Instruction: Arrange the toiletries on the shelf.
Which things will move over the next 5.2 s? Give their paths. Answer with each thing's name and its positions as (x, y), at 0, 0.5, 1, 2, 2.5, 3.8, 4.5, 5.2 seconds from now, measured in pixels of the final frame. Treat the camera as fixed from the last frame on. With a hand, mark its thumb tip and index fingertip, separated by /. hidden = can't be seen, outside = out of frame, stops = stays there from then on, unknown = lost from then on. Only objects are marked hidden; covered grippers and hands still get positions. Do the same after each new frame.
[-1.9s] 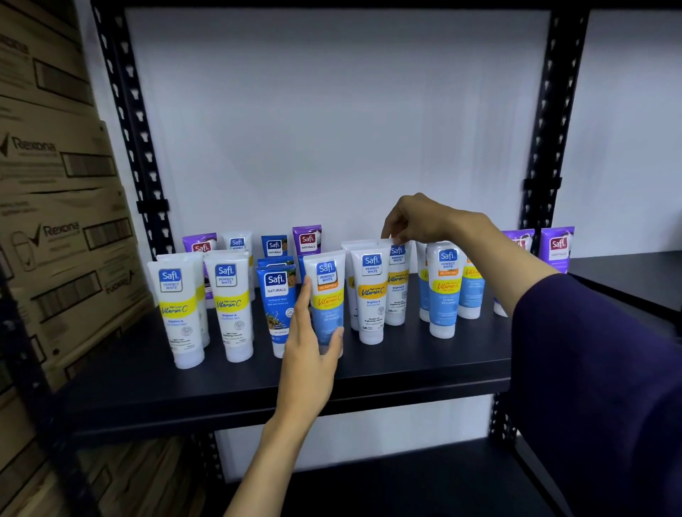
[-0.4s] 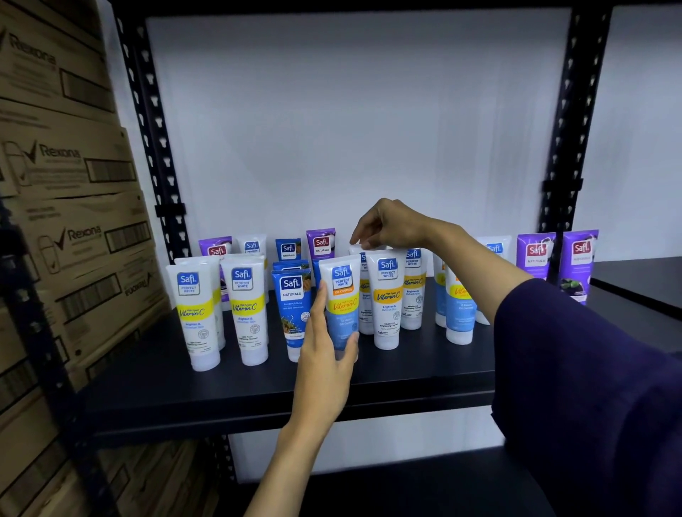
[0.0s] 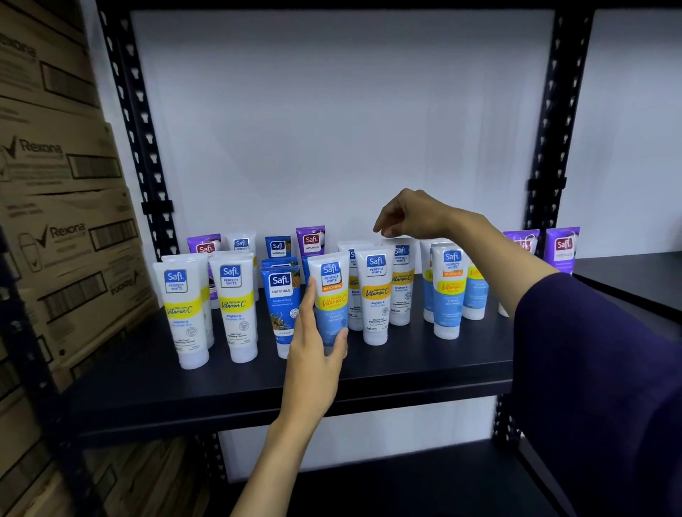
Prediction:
light blue and yellow Safi tube: (331, 297) (330, 298) (326, 303) (346, 308) (423, 291) (495, 280) stops
left hand: (347, 328)/(312, 277) (346, 328)/(311, 279) (341, 333)/(306, 281) (339, 359)/(328, 303) (399, 353)/(399, 347) (431, 345)/(424, 333) (390, 246)/(387, 238) (280, 222)/(288, 215)
right hand: (389, 234)/(377, 229) (394, 241)/(379, 238) (375, 269)/(381, 225) (334, 304)/(358, 257) (399, 296)/(436, 238) (482, 308)/(506, 259) (418, 239)/(416, 222) (304, 224)/(297, 210)

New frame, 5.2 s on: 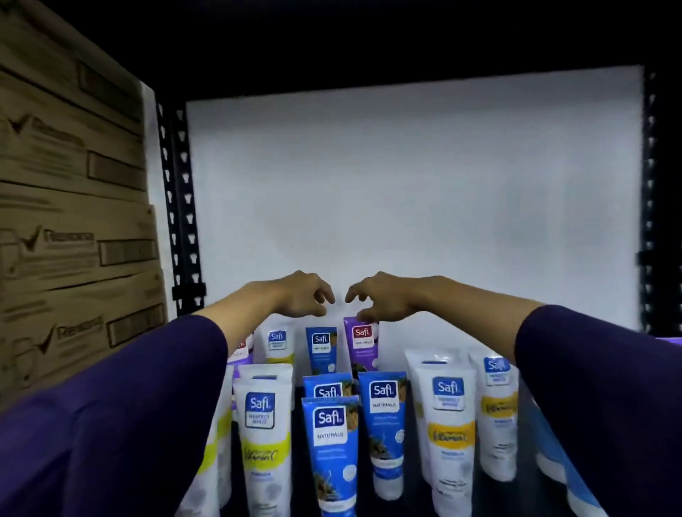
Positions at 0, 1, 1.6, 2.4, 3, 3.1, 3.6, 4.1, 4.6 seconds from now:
dark blue Safi Naturals tube: (322, 352) (336, 227) (423, 500) (401, 472) (391, 455) stops
purple Safi Naturals tube: (362, 346) (410, 237) (516, 480) (515, 479) (516, 473) (539, 476) outside outside outside
left hand: (325, 311)/(334, 301) (324, 176)/(346, 158) (390, 424)/(429, 388) outside/(389, 440) outside/(388, 451) outside/(424, 482) outside outside outside
right hand: (355, 315)/(345, 296) (399, 168)/(391, 156) (514, 370)/(472, 352) (474, 505)/(532, 422) (479, 503)/(544, 427) (501, 502)/(568, 429) outside outside outside

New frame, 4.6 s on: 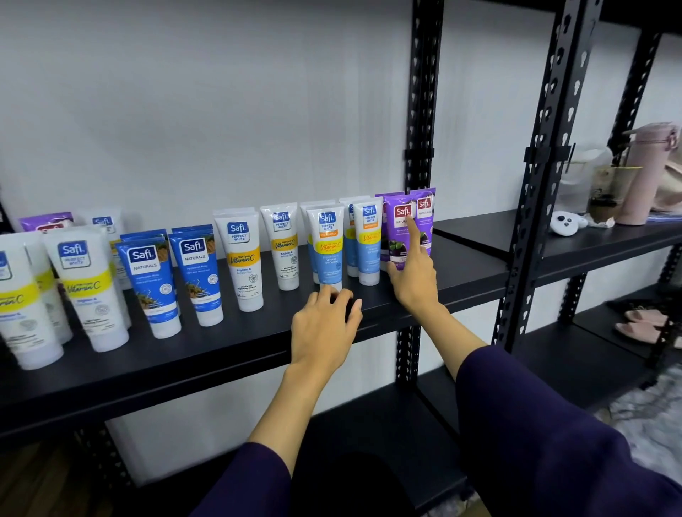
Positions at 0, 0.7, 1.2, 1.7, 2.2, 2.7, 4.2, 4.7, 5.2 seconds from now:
purple Safi Naturals tube: (49, 225) (49, 225) (49, 225) (49, 225) (49, 225) (58, 243) (216, 285) (218, 278) (218, 276)
white Safi Vitamin C tube: (104, 225) (104, 225) (104, 225) (104, 225) (104, 225) (101, 230) (278, 265) (280, 266) (290, 261)
left hand: (355, 301)/(345, 298) (355, 303)/(344, 302) (355, 302)/(345, 299) (284, 222)/(281, 215) (20, 168)/(36, 161) (52, 229)/(70, 216) (190, 245)/(219, 218) (240, 295)/(192, 244) (245, 309)/(190, 253)
right hand: (388, 261)/(410, 218) (359, 269)/(377, 220) (358, 273)/(376, 222) (317, 223)/(318, 200) (103, 181)/(93, 157) (97, 220)/(74, 210) (282, 209)/(259, 206) (274, 268)/(301, 220) (280, 286)/(313, 242)

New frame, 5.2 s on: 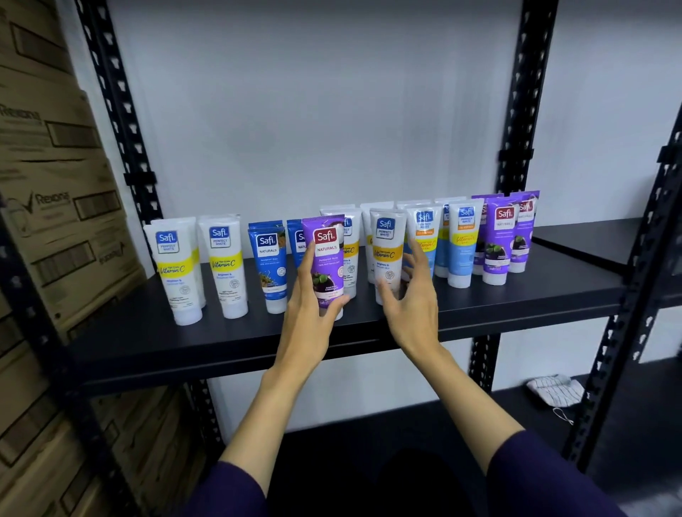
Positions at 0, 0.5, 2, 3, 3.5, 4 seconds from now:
purple Safi Naturals tube: (327, 263) (327, 264) (560, 231) (532, 234) stops
left hand: (349, 295)/(310, 240) (349, 300)/(312, 241) (480, 293)/(477, 292) (480, 292)/(474, 288) stops
right hand: (378, 277)/(413, 239) (381, 282)/(402, 233) (530, 251)/(579, 207) (516, 264)/(550, 224) (518, 264)/(552, 225) (521, 267)/(549, 247)

